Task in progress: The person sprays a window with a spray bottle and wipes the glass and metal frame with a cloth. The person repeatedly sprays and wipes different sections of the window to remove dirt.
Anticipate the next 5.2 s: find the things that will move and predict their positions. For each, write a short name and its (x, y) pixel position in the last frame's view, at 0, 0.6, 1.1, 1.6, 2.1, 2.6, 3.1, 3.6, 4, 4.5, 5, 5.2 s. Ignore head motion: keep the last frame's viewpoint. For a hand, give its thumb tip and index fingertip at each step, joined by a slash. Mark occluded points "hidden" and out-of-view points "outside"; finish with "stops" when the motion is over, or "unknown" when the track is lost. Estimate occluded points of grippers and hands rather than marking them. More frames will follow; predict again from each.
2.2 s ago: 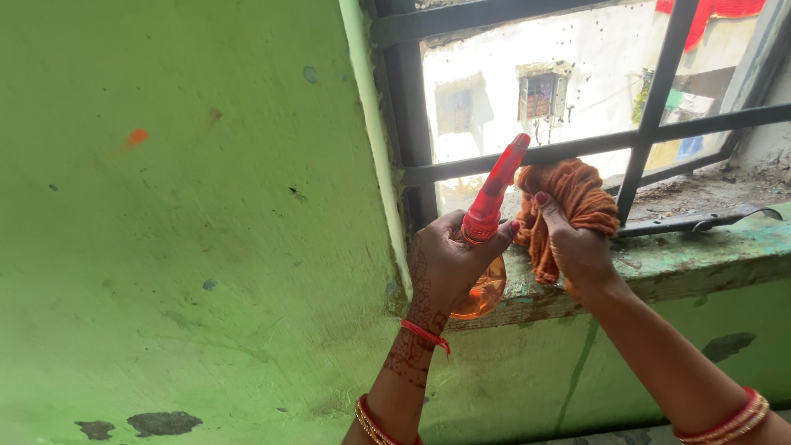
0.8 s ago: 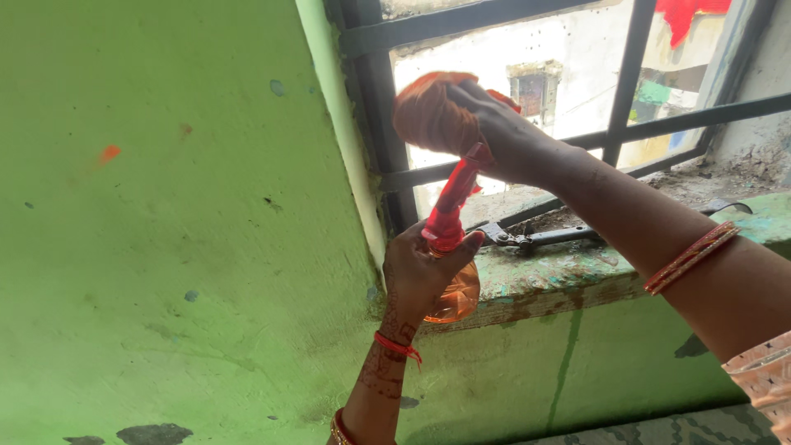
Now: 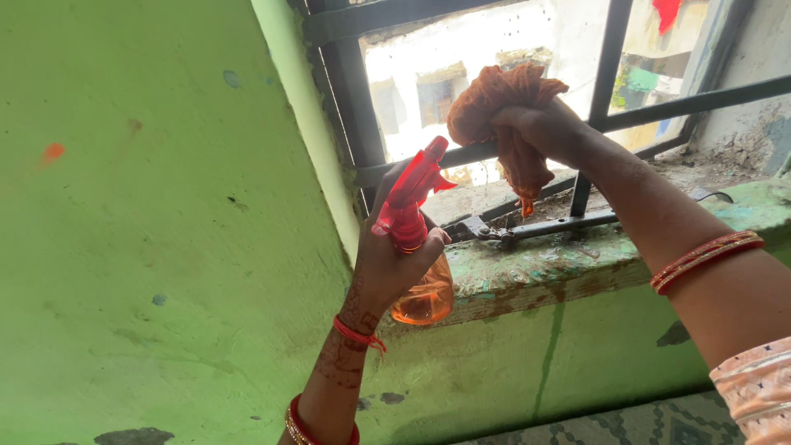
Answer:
orange spray bottle with red nozzle: (414, 244) (403, 232) (403, 232) (404, 230) (401, 234) (398, 229) (397, 230) (395, 232) (395, 230) (400, 232) stops
orange cloth: (507, 114) (506, 114) (542, 81) (506, 67) (451, 83) (524, 64) (402, 99) (562, 76) (528, 200) (510, 215) (487, 182) (467, 192)
left hand: (442, 235)/(423, 154) (437, 201)/(388, 128) (435, 197)/(375, 125) (421, 220)/(383, 133) (419, 225)/(380, 141) (419, 221)/(379, 132) (420, 217)/(391, 158) (417, 222)/(377, 134) (416, 219)/(377, 133) (416, 220)/(381, 133) (421, 222)/(382, 131) (422, 222)/(385, 131)
right hand: (502, 120)/(498, 133) (495, 120)/(489, 124) (544, 69)/(535, 63) (480, 58)/(494, 29) (440, 90)/(439, 60) (504, 59)/(532, 40) (399, 119)/(415, 59) (531, 71)/(553, 46) (505, 186)/(521, 167) (500, 195)/(500, 187) (460, 180)/(461, 171) (444, 213)/(446, 212)

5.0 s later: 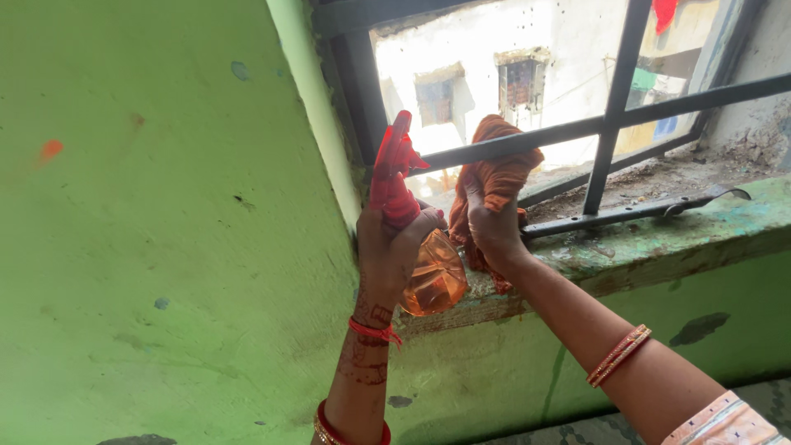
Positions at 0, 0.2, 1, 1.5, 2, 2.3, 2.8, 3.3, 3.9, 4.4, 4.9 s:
orange cloth: (497, 179) (475, 190) (471, 213) (541, 181) (465, 202) (527, 180) (535, 210) (549, 175) (571, 88) (573, 117) (541, 194)
left hand: (434, 220)/(394, 126) (434, 220)/(397, 125) (436, 219)/(409, 139) (430, 218)/(396, 129) (437, 219)/(399, 129) (437, 220)/(404, 130) (429, 222)/(397, 128) (431, 222)/(396, 130) (433, 222)/(400, 132) (430, 221)/(397, 125) (433, 225)/(412, 169)
right hand: (469, 178)/(470, 168) (452, 211)/(454, 210) (465, 245)/(476, 217) (530, 182)/(548, 156) (474, 240)/(460, 196) (524, 200)/(535, 150) (561, 246)/(552, 194) (540, 214)/(553, 162) (533, 119)/(556, 90) (528, 137)/(552, 113) (533, 169)/(532, 175)

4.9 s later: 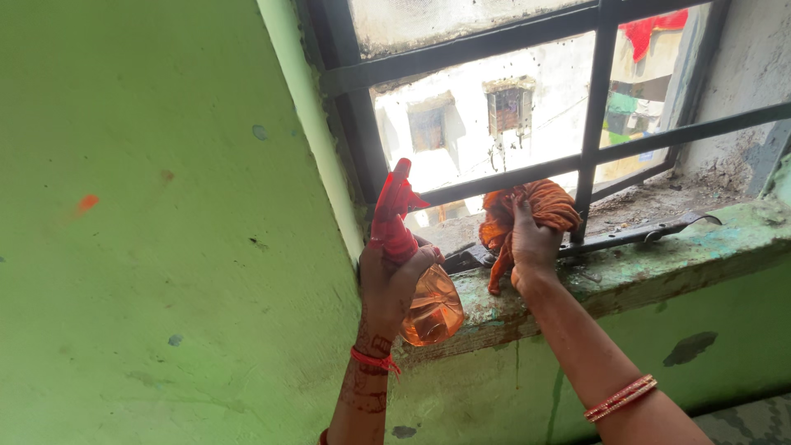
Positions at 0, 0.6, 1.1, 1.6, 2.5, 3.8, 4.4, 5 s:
orange cloth: (529, 216) (460, 216) (532, 174) (463, 219) (531, 194) (500, 132) (539, 91) (484, 105)
left hand: (429, 249)/(407, 198) (430, 252)/(390, 171) (431, 252)/(397, 171) (432, 253)/(398, 177) (431, 253)/(401, 172) (431, 250)/(400, 171) (436, 251)/(402, 167) (432, 250)/(394, 168)
right hand: (520, 193)/(520, 198) (424, 226)/(438, 214) (526, 151)/(530, 166) (425, 240)/(444, 227) (510, 207)/(524, 188) (465, 156)/(478, 113) (494, 98)/(552, 71) (462, 124)/(478, 74)

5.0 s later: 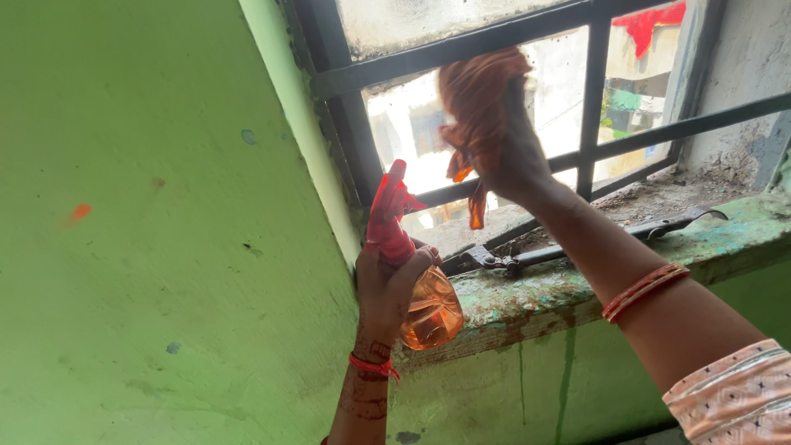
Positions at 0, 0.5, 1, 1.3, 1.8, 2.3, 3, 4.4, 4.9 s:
orange spray bottle with red nozzle: (412, 263) (425, 259) (413, 259) (413, 259) (410, 259) (416, 257) (418, 254) (409, 245) (422, 250)
orange cloth: (480, 109) (543, 78) (512, 88) (447, 129) (415, 140) (499, 93) (546, 79) hidden hidden
left hand: (430, 256)/(389, 174) (451, 248)/(430, 202) (436, 249)/(396, 172) (436, 246)/(398, 170) (431, 242)/(392, 175) (435, 248)/(400, 167) (434, 245)/(397, 169) (427, 232)/(395, 187) (441, 230)/(419, 191)
right hand: (458, 129)/(472, 79) (501, 97)/(560, 57) (490, 117)/(496, 78) (440, 170)/(432, 119) (413, 176)/(398, 133) (457, 118)/(479, 88) (495, 85)/(528, 75) unknown

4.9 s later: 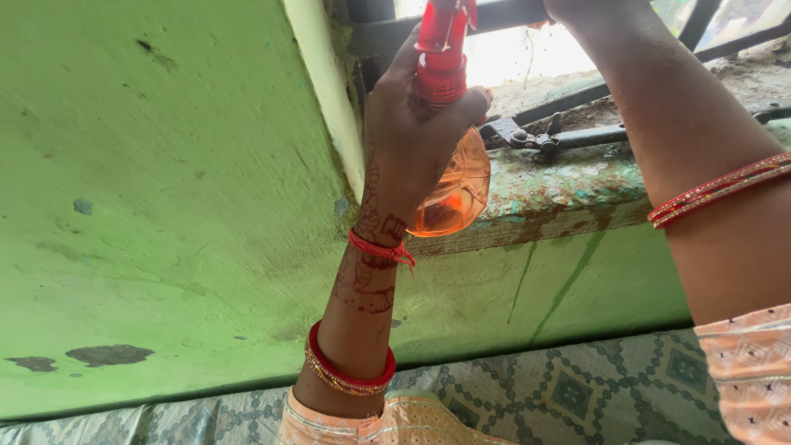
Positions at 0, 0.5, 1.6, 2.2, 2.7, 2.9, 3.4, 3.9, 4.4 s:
orange spray bottle with red nozzle: (445, 124) (445, 116) (437, 112) (436, 110) (436, 109) (434, 111) (431, 116) (426, 113) (425, 114)
left hand: (481, 95)/(456, 25) (479, 105)/outside (465, 104)/outside (467, 108)/outside (468, 100)/(443, 34) (470, 100)/(449, 47) (464, 111)/(436, 13) (462, 108)/outside (460, 104)/(428, 23)

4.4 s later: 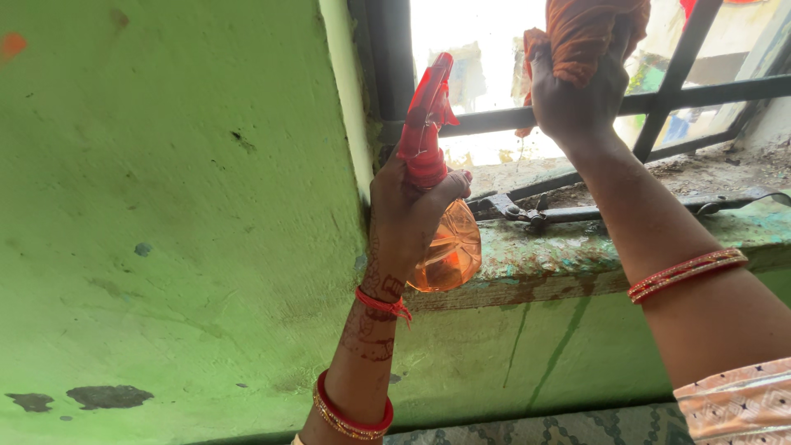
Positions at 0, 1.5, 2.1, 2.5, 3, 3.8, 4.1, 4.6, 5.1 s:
orange spray bottle with red nozzle: (434, 185) (438, 187) (439, 187) (436, 185) (438, 190) (439, 187) (445, 188) (441, 185) (451, 186)
orange cloth: (587, 35) (636, 27) (622, 27) (558, 41) (629, 32) (497, 56) (611, 36) (587, 41) (503, 55)
left hand: (463, 180)/(438, 119) (465, 182)/(447, 134) (466, 180)/(444, 131) (459, 183)/(435, 122) (467, 185)/(444, 104) (466, 178)/(446, 117) (474, 182)/(453, 126) (465, 179)/(432, 86) (477, 178)/(450, 114)
right hand: (544, 48)/(584, 15) outside/(591, 34) (585, 11)/(585, 22) (554, 49)/(552, 47) (590, 29)/(595, 30) (497, 64)/(490, 43) (584, 24)/(597, 18) (575, 33)/(576, 29) (497, 63)/(492, 59)

